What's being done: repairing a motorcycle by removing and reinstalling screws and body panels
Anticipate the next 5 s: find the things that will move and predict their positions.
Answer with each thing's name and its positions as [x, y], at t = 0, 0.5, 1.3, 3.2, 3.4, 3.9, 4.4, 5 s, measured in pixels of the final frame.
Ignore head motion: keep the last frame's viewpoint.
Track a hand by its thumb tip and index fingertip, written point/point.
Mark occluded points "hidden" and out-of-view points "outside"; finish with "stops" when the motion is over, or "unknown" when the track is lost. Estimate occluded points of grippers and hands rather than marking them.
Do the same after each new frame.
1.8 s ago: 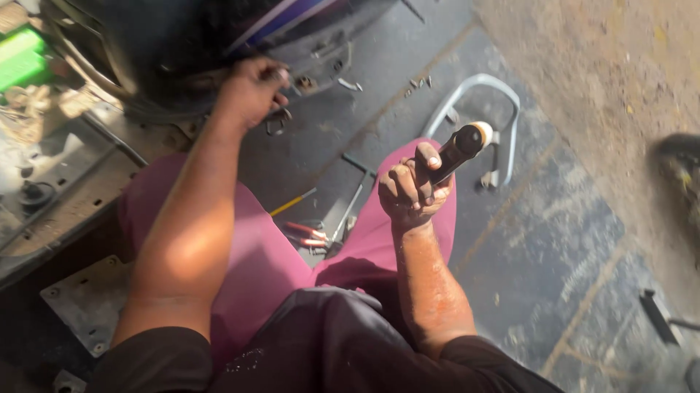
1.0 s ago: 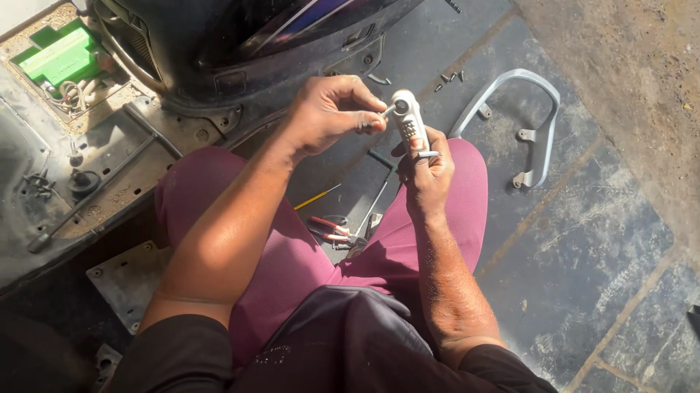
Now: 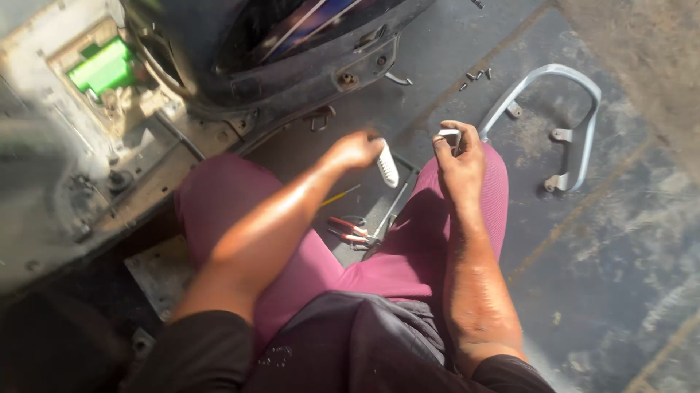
silver ribbed footpeg: [387, 165] [314, 187] hidden [315, 164] stops
L-shaped Allen key: [451, 133] [430, 173] [414, 206] stops
green-handled screwdriver with yellow shaft: [334, 199] [334, 199] [334, 199] [334, 199] [325, 209] [501, 36] [446, 15] [412, 21]
left hand: [377, 142]/[377, 139] [314, 167]/[314, 163] [332, 143]/[323, 133] [100, 54]/[92, 34] [67, 46]/[64, 22] [139, 67]/[122, 51] [139, 67]/[136, 52] [142, 68]/[133, 52]
right hand: [432, 135]/[440, 124] [478, 156]/[478, 138] [422, 214]/[425, 207] [308, 217]/[296, 193] [318, 211]/[309, 201] [479, 39]/[513, 5] [452, 14]/outside [417, 2]/outside

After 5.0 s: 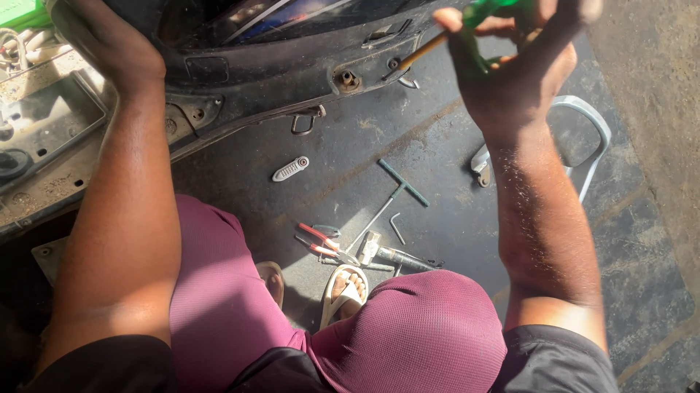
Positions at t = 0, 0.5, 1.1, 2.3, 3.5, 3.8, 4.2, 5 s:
green-handled screwdriver with yellow shaft: [454, 31] [446, 19] [461, 22] [454, 29] [454, 25] [445, 24] [444, 25] [446, 16]
left hand: [81, 6]/outside outside [422, 50]/[440, 37] [427, 56]/[433, 38] [427, 66]/[423, 51] [432, 75]/[421, 52] [427, 70]/[417, 50] [412, 66]/[413, 48]
right hand: [466, 7]/outside outside outside outside outside outside outside outside

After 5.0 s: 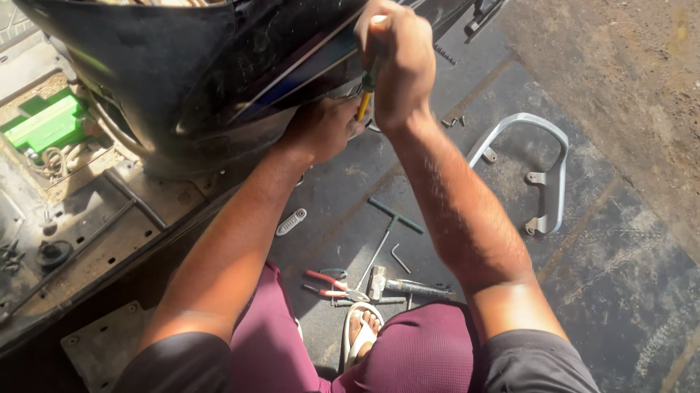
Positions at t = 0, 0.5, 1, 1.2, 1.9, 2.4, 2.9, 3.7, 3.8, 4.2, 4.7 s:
green-handled screwdriver with yellow shaft: [367, 90] [379, 88] [358, 109] [362, 95] [357, 102] [352, 117] [338, 98] [341, 90] [342, 89] [332, 88] [334, 88]
left hand: [364, 125]/[362, 111] [340, 132]/[360, 99] [337, 126]/[357, 101] [338, 126]/[357, 101] [345, 122]/[353, 115] [344, 123]/[352, 117] [349, 131]/[355, 116] [361, 120]/[356, 119] [362, 123]/[357, 121] [364, 122]/[354, 127] [367, 117]/[354, 128]
right hand: [387, 16]/[372, 52] [394, 19]/[383, 56] [374, 35]/[362, 53] [368, 24]/[361, 62] [372, 23]/[360, 55] [353, 17]/[348, 53] [319, 52]/[338, 36] unknown

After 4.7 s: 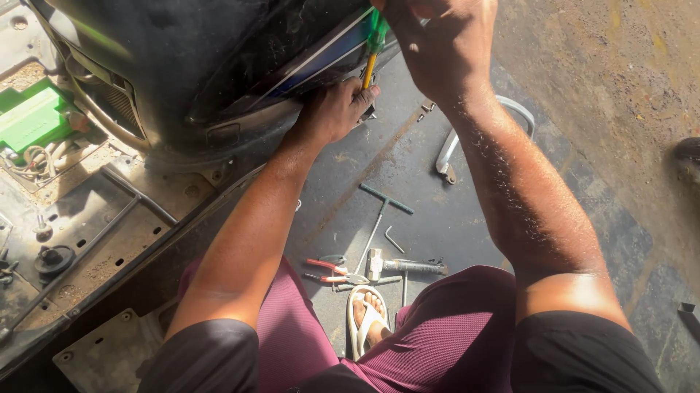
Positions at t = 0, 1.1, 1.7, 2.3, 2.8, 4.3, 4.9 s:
green-handled screwdriver with yellow shaft: [374, 50] [365, 50] [367, 45] [375, 43] [380, 45] [480, 66] [514, 67]
left hand: [378, 89]/[360, 102] [378, 86]/[357, 107] [378, 85]/[353, 115] [379, 85]/[356, 110] [379, 89]/[358, 109] [359, 106]/[364, 98] [356, 103]/[350, 93]
right hand: outside outside [374, 3]/outside [369, 0]/outside outside [526, 32]/[513, 41] [566, 23]/[546, 25]

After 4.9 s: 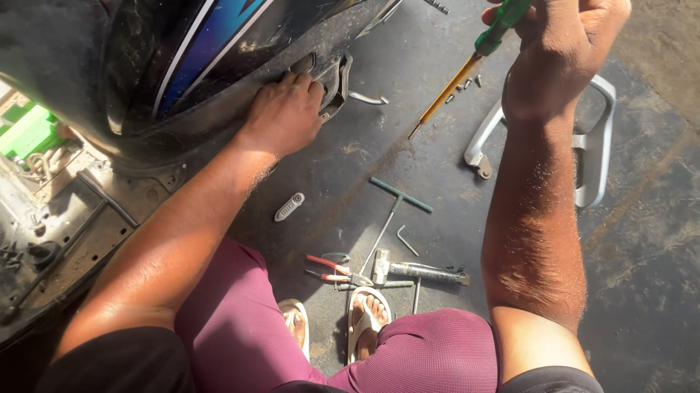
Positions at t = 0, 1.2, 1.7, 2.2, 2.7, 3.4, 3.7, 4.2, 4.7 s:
green-handled screwdriver with yellow shaft: [478, 55] hidden [498, 66] [490, 71] [494, 76] [498, 79] [500, 80] [487, 68] [468, 118]
left hand: [319, 104]/[312, 93] [305, 98]/[305, 93] [314, 95]/[299, 94] [310, 104]/[311, 94] [314, 101]/[302, 98] [314, 91]/[299, 99] [312, 83]/[294, 91] [307, 90]/[302, 91] [324, 231]/[325, 227]

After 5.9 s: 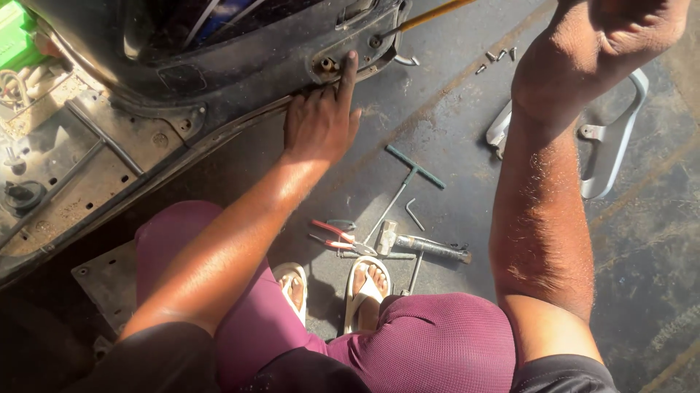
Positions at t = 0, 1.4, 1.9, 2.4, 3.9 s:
green-handled screwdriver with yellow shaft: [443, 10] hidden [416, 7] outside outside
left hand: [358, 114]/[346, 54] [393, 110]/[381, 81] [361, 86]/[372, 75] [355, 69]/[379, 49] [366, 67]/[386, 58]

